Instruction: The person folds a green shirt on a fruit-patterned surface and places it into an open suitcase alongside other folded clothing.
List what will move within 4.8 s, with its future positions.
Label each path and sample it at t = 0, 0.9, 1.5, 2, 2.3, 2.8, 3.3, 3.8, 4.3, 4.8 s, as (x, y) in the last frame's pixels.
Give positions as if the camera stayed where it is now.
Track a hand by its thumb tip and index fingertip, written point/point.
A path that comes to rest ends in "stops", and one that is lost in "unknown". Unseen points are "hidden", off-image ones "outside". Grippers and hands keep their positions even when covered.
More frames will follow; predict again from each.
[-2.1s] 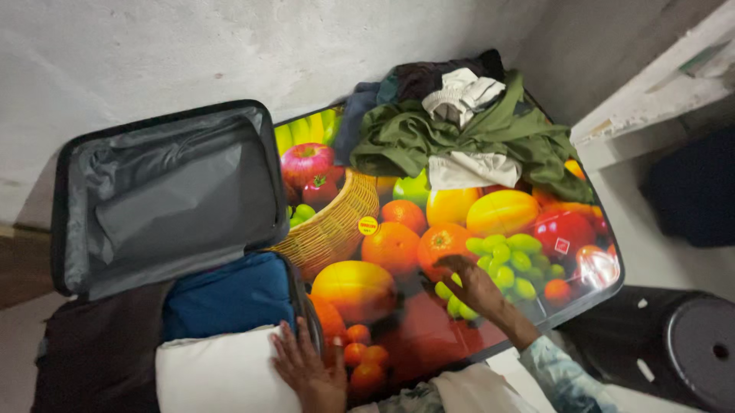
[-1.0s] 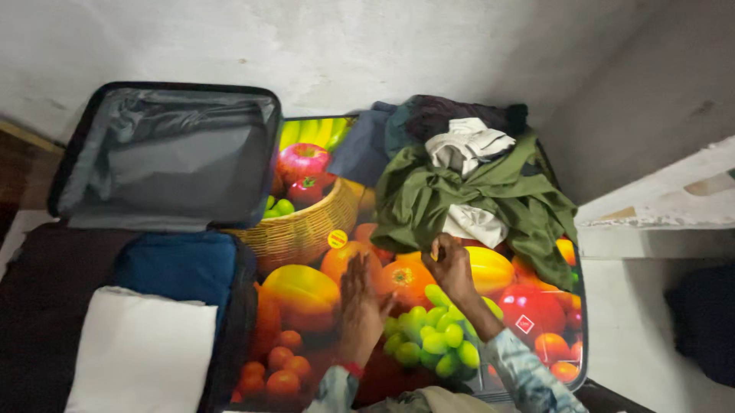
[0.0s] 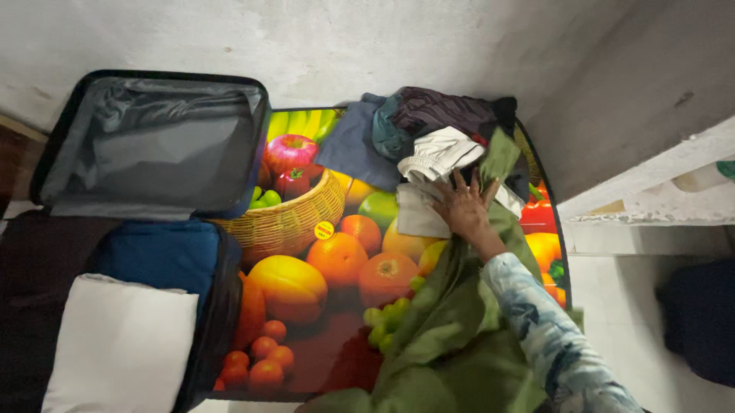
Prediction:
green shirt: (465, 333) (401, 325) (396, 310) (367, 290) (366, 275) (356, 289) (357, 302) (350, 298) (360, 289) (371, 272)
off-white drawstring shorts: (442, 172) (457, 166) (438, 166) stops
left hand: (333, 318)/(330, 298) (276, 343)/(291, 330) (283, 321)/(296, 306) (254, 324)/(242, 293) (232, 337)/(223, 301) (239, 321)/(209, 301) (272, 399)/(265, 353) (279, 366)/(280, 340) (264, 335)/(229, 299) (291, 230)/(283, 209)
right hand: (432, 205)/(436, 179) (452, 211)/(447, 183) (422, 333)/(449, 296) (503, 256)/(496, 232) (454, 198)/(473, 161) (405, 370)/(425, 316) (424, 350)/(428, 342) (432, 331)/(445, 312) (303, 314)/(289, 284) (333, 232)/(355, 179)

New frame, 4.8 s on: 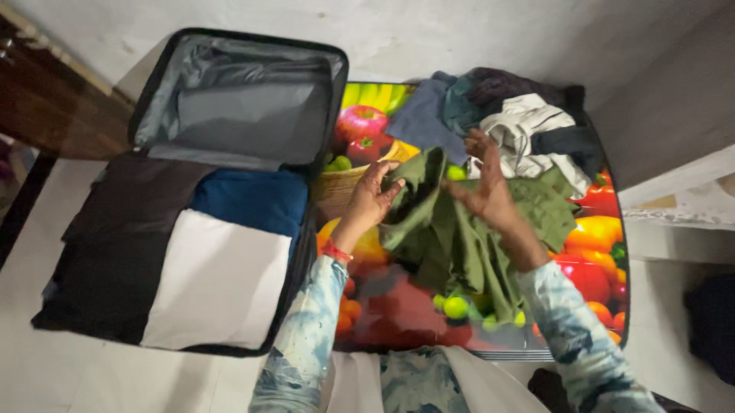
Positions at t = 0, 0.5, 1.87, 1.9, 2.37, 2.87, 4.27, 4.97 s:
green shirt: (471, 229) (480, 228) (473, 176) (465, 176) (442, 187) (435, 167) (476, 208) (446, 174)
left hand: (403, 182)/(398, 162) (403, 152)/(395, 139) (413, 185)/(409, 155) (412, 182)/(406, 150) (374, 154)/(336, 128) (355, 153)/(332, 130) (429, 216)/(419, 190) (362, 199)/(376, 202)
right hand: (448, 185)/(471, 140) (459, 215)/(469, 183) (488, 164)/(506, 111) (471, 168)/(491, 107) (432, 240)/(443, 222) (497, 205)/(504, 190) (469, 188)/(453, 164) (523, 151)/(527, 129)

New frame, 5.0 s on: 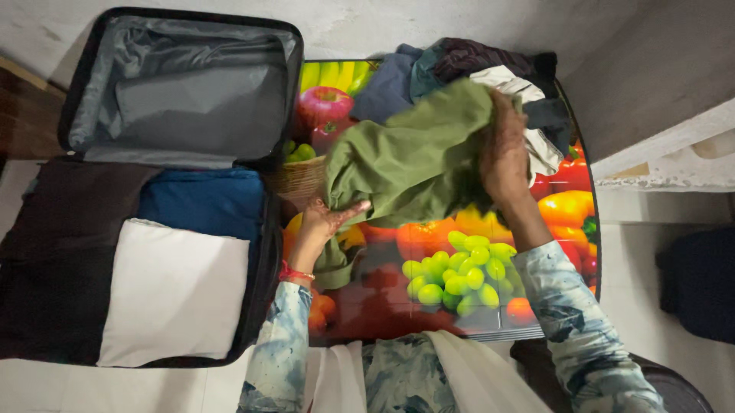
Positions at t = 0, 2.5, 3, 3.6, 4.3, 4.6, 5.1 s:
green shirt: (413, 158) (396, 190) (394, 203) (390, 220) (419, 218) (398, 238) (423, 161)
left hand: (329, 189)/(345, 189) (311, 224)/(309, 205) (320, 233)/(319, 214) (314, 216)/(327, 207) (361, 249)/(359, 217) (324, 244)/(341, 206) (289, 218)/(283, 194)
right hand: (492, 131)/(495, 108) (404, 329)/(391, 317) (420, 236)/(429, 204) (469, 173)/(465, 176) (416, 220)/(432, 187) (442, 211)/(440, 201) (577, 178)/(583, 156)

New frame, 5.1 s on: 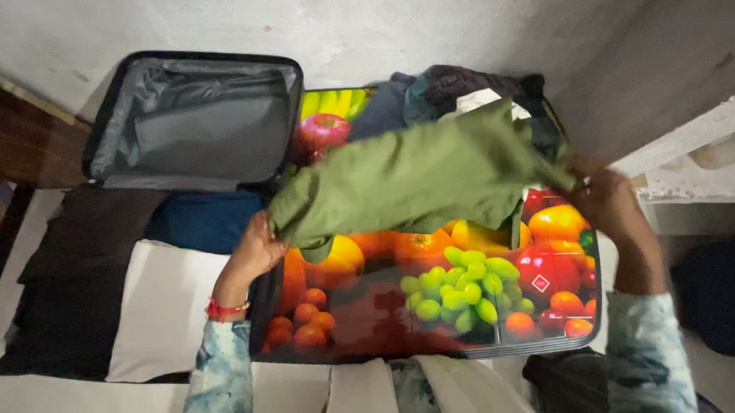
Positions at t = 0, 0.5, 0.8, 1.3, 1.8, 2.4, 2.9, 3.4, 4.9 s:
green shirt: (413, 178) (403, 248) (394, 223) (393, 220) (386, 216) (412, 181) (411, 249) (413, 277) (417, 278)
left hand: (288, 237)/(282, 215) (349, 331)/(351, 283) (385, 317)/(368, 267) (326, 283)/(310, 261) (341, 287)/(321, 237) (282, 237)/(283, 220) (355, 297)/(352, 276) (373, 317)/(376, 312) (383, 254)/(380, 246)
right hand: (564, 188)/(568, 167) (555, 300)/(543, 298) (478, 217)/(471, 180) (471, 224)/(464, 213) (475, 187)/(480, 183) (589, 188)/(581, 185) (488, 289)/(489, 277) (472, 286)/(477, 287) (508, 253)/(516, 238)

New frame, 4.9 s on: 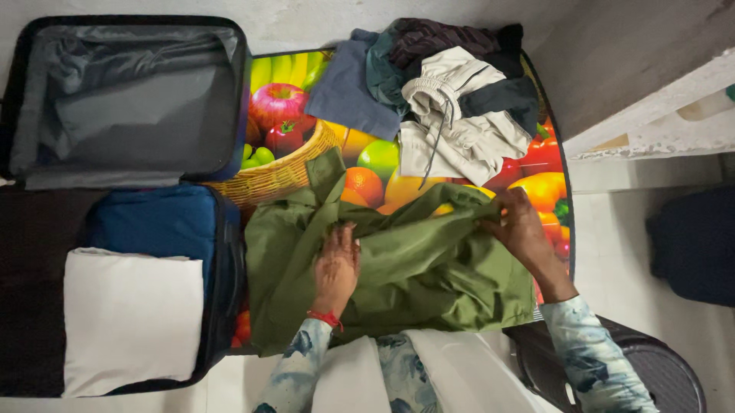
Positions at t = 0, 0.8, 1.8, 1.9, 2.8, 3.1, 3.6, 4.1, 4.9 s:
green shirt: (390, 264) (396, 258) (406, 242) (411, 239) (420, 237) (415, 234) (414, 221) stops
left hand: (353, 242)/(351, 233) (367, 203)/(358, 187) (441, 289)/(442, 244) (441, 279)/(446, 240) (323, 300)/(312, 288) (326, 294)/(319, 279) (301, 290)/(298, 278) (323, 270)/(291, 247) (304, 320)/(284, 303)
right hand: (485, 233)/(494, 216) (513, 187)/(527, 169) (488, 255)/(507, 221) (501, 246)/(525, 214) (380, 257)/(382, 233) (358, 209)/(372, 215) (397, 236)/(388, 228) (393, 248)/(390, 246) (388, 267)/(395, 271)

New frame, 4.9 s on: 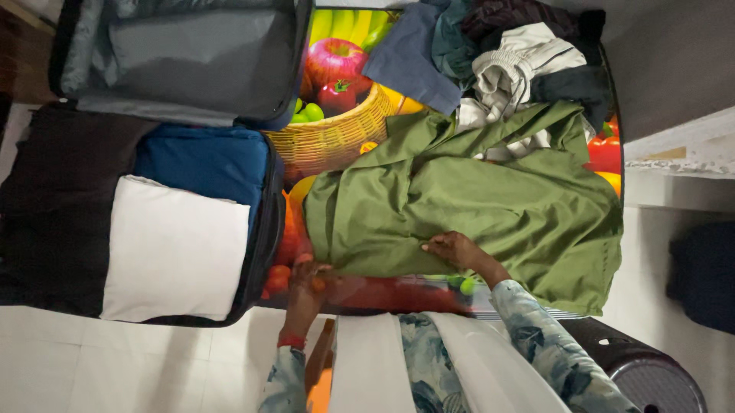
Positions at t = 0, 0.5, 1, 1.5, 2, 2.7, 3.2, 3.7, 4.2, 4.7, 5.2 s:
green shirt: (459, 209) (461, 213) (455, 215) (458, 216) (462, 211) (478, 217) (473, 210) (484, 217) (480, 214) (490, 220) (491, 221)
left hand: (342, 285)/(326, 265) (325, 264)/(317, 242) (318, 266)/(315, 262) (432, 272)/(426, 241) (433, 229)/(429, 219) (494, 285)/(499, 250) (488, 286)/(495, 251) (487, 284)/(496, 249) (493, 282)/(501, 245) (503, 276)/(512, 240) (486, 271)/(488, 238)
right hand: (426, 248)/(432, 253) (422, 248)/(434, 256) (454, 263)/(448, 252) (476, 278)/(473, 269) (529, 248)/(529, 231) (595, 248)/(603, 239) (611, 225)/(616, 211) (618, 231)/(625, 223) (617, 239)/(628, 232) (531, 269)/(544, 234) (531, 289)/(555, 249)

